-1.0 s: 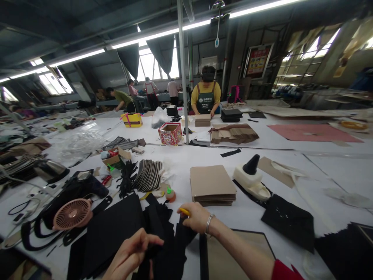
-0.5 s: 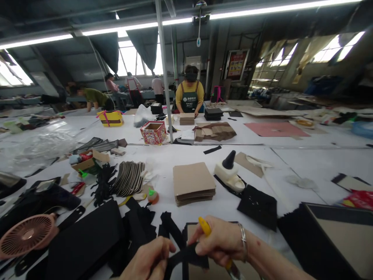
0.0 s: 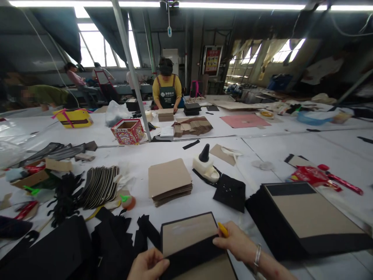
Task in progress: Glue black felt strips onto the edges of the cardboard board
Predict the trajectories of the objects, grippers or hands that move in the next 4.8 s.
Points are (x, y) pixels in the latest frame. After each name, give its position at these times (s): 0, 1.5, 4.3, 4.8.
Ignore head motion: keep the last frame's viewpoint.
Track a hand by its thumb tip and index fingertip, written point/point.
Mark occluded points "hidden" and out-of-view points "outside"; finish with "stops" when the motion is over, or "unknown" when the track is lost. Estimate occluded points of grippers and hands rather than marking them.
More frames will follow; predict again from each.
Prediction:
black felt strip: (192, 255) (189, 227) stops
yellow-handled tool: (223, 230) (218, 216) hidden (232, 235)
left hand: (170, 254)/(161, 264) (169, 224)/(162, 238) (108, 261)/(104, 250) (217, 259)/(211, 223)
right hand: (217, 242)/(220, 239) (212, 218)/(216, 225) unknown

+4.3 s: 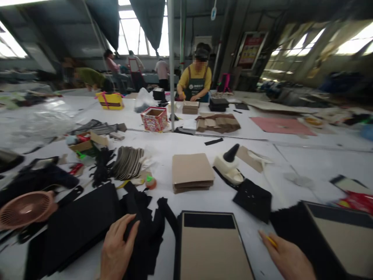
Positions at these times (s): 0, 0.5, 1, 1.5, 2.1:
yellow-handled tool: hidden (258, 244) (255, 246) (260, 232) (264, 257)
left hand: (140, 226)/(137, 217) (239, 261)/(236, 225) (243, 264)/(237, 228) stops

